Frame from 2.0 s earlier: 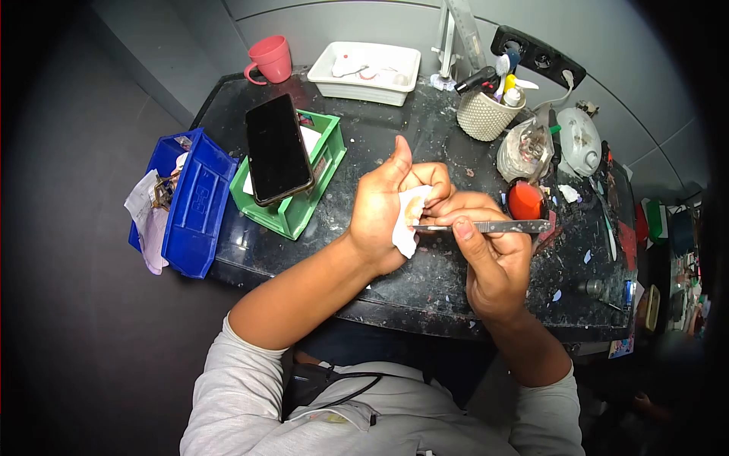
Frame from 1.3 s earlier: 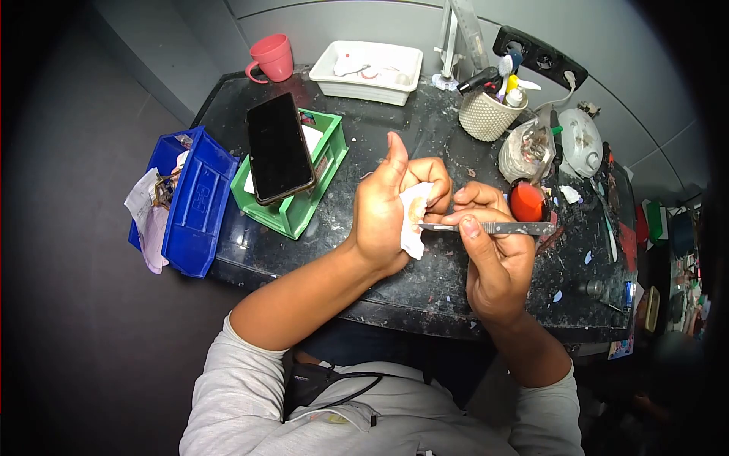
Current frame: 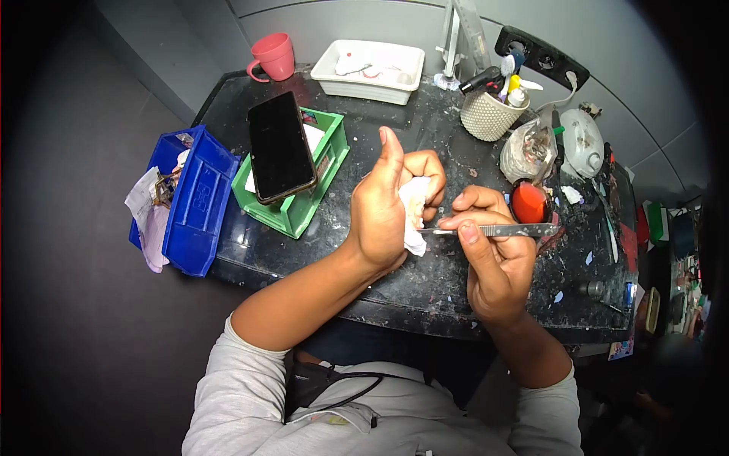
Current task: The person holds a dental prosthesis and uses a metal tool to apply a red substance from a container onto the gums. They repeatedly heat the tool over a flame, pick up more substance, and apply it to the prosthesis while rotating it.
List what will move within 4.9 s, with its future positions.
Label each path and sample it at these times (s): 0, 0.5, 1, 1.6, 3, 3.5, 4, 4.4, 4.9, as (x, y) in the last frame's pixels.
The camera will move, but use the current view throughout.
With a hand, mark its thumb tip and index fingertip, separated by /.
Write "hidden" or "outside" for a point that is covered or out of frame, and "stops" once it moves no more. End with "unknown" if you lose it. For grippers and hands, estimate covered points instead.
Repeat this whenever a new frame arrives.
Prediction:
left hand: (376, 123)/(427, 196) (377, 126)/(427, 200) (374, 126)/(432, 203) (379, 128)/(432, 206) (384, 128)/(431, 207) (384, 128)/(432, 206) (391, 132)/(430, 208) stops
right hand: (463, 231)/(447, 226) (469, 226)/(452, 219) (468, 222)/(450, 219) (474, 219)/(457, 215) (469, 225)/(451, 221) (470, 223)/(452, 219) (475, 217)/(457, 212) (474, 216)/(456, 212) (471, 221)/(452, 219)

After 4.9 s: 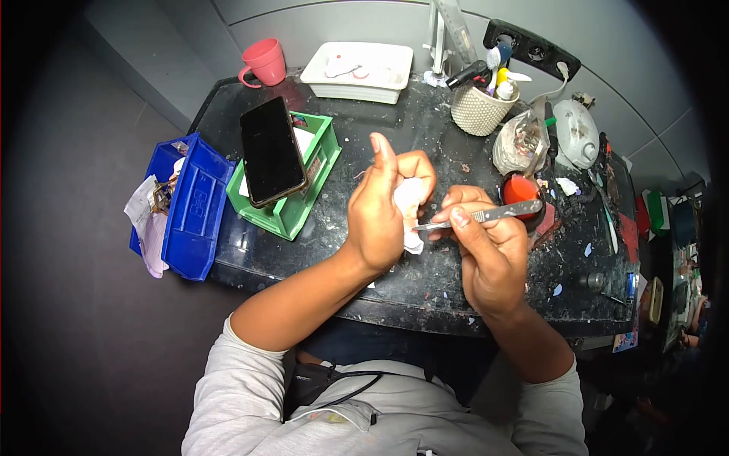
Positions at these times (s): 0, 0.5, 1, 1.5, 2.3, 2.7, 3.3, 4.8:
white dental cast with pink wax gums: (409, 213) (409, 214) (410, 213) (415, 206) (410, 168) (434, 162) (456, 176) (455, 197)
flat-handled steel scalpel: (480, 217) (481, 214) (481, 216) (484, 246) (515, 236) (549, 225) (538, 238) (555, 288)
left hand: (371, 133)/(419, 204) (367, 133)/(418, 203) (359, 129)/(417, 203) (349, 174)/(425, 194) (440, 178)/(420, 147) (453, 181)/(433, 121) (463, 189)/(461, 157) (460, 220)/(454, 178)
right hand: (459, 215)/(440, 214) (461, 212)/(442, 211) (459, 214)/(442, 208) (449, 234)/(440, 203) (485, 211)/(485, 178) (521, 205)/(519, 180) (505, 202)/(513, 184) (489, 239)/(501, 217)

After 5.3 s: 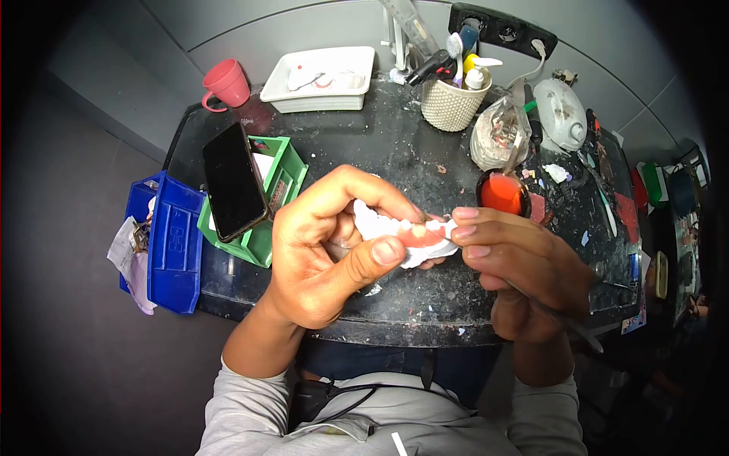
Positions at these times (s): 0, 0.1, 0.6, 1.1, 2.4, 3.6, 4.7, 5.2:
white dental cast with pink wax gums: (410, 236) (411, 238) (420, 245) (421, 247) (424, 227) (371, 156) (379, 168) (367, 159)
flat-handled steel scalpel: (558, 316) (552, 305) (545, 275) (561, 284) (514, 302) hidden hidden (411, 278)
thin double-ended metal wax carver: (615, 284) (615, 284) (615, 284) (615, 284) (615, 284) hidden (638, 346) (647, 230)
left hand: (396, 243)/(399, 203) (400, 247)/(403, 209) (397, 241)/(417, 198) (406, 245)/(411, 189) (430, 272)/(379, 230) (378, 164)/(355, 174) (394, 172)/(361, 190) (386, 175)/(347, 148)
right hand: (488, 285)/(480, 251) (490, 283)/(482, 250) (508, 257)/(485, 256) (521, 284)/(492, 260) (478, 270)/(487, 244) (573, 283)/(579, 272) (637, 317)/(628, 313) (649, 210)/(636, 198)

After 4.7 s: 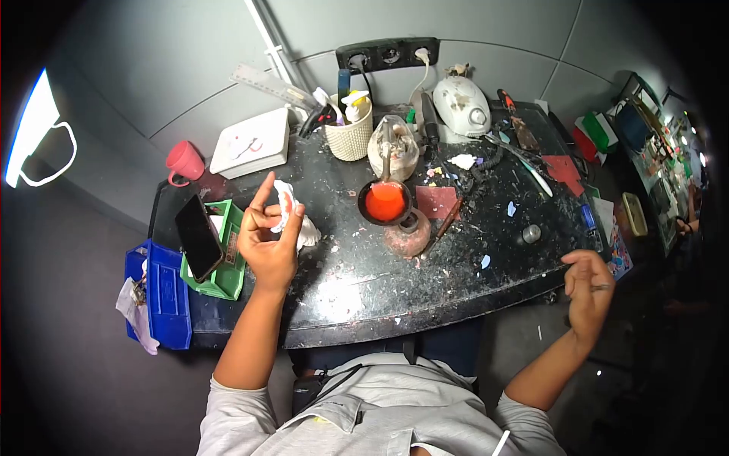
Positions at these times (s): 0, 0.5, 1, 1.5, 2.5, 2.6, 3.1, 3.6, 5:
white dental cast with pink wax gums: (284, 207) (279, 203) (309, 222) (361, 286) (369, 302) stops
thin double-ended metal wax carver: (597, 287) (556, 181) (485, 256) (445, 272) (431, 303) stops
left hand: (296, 207)/(274, 225) (298, 211)/(263, 199) (329, 227)/(301, 185) (378, 298)/(359, 251) (381, 319)/(372, 276) (381, 317)/(372, 276) (381, 317)/(372, 276) (383, 317)/(375, 276) (383, 313)/(369, 273)
right hand: (578, 260)/(567, 260) (538, 154)/(525, 150) (441, 263)/(438, 256) (407, 279)/(400, 270) (386, 300)/(384, 297) (390, 300)/(388, 297) (390, 297)/(387, 298) (393, 298)/(387, 298) (387, 295)/(386, 292)

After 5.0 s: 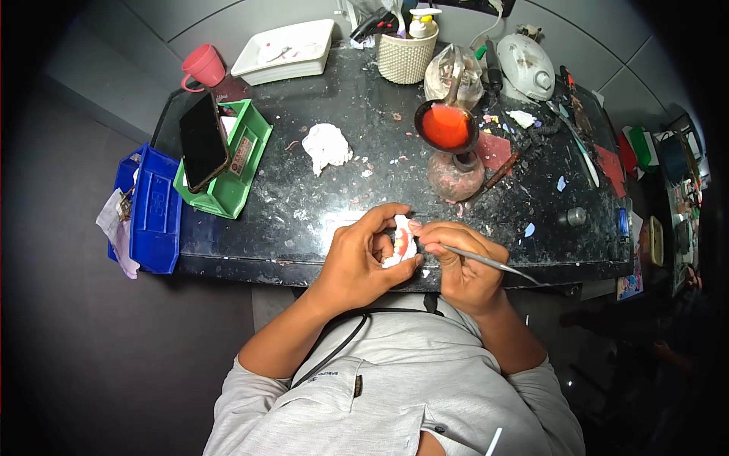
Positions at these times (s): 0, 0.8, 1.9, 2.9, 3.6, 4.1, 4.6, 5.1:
white dental cast with pink wax gums: (402, 242) (399, 238) (394, 240) (389, 248) (391, 251) (393, 248) (389, 233) (385, 236)
thin double-ended metal wax carver: (475, 256) (479, 252) (513, 221) (477, 269) (474, 265) (484, 260) (479, 261) (453, 302)
left hand: (413, 262)/(405, 210) (408, 257)/(398, 205) (402, 228)/(410, 215) (334, 180)/(406, 239) (343, 182)/(408, 241) (344, 193)/(409, 234) (363, 251)/(389, 200) (333, 212)/(398, 207)
right hand: (430, 240)/(428, 236) (429, 245)/(427, 243) (482, 223)/(469, 222) (429, 261)/(420, 251) (429, 258)/(420, 248) (430, 255)/(425, 246) (424, 256)/(419, 245) (398, 282)/(388, 257)

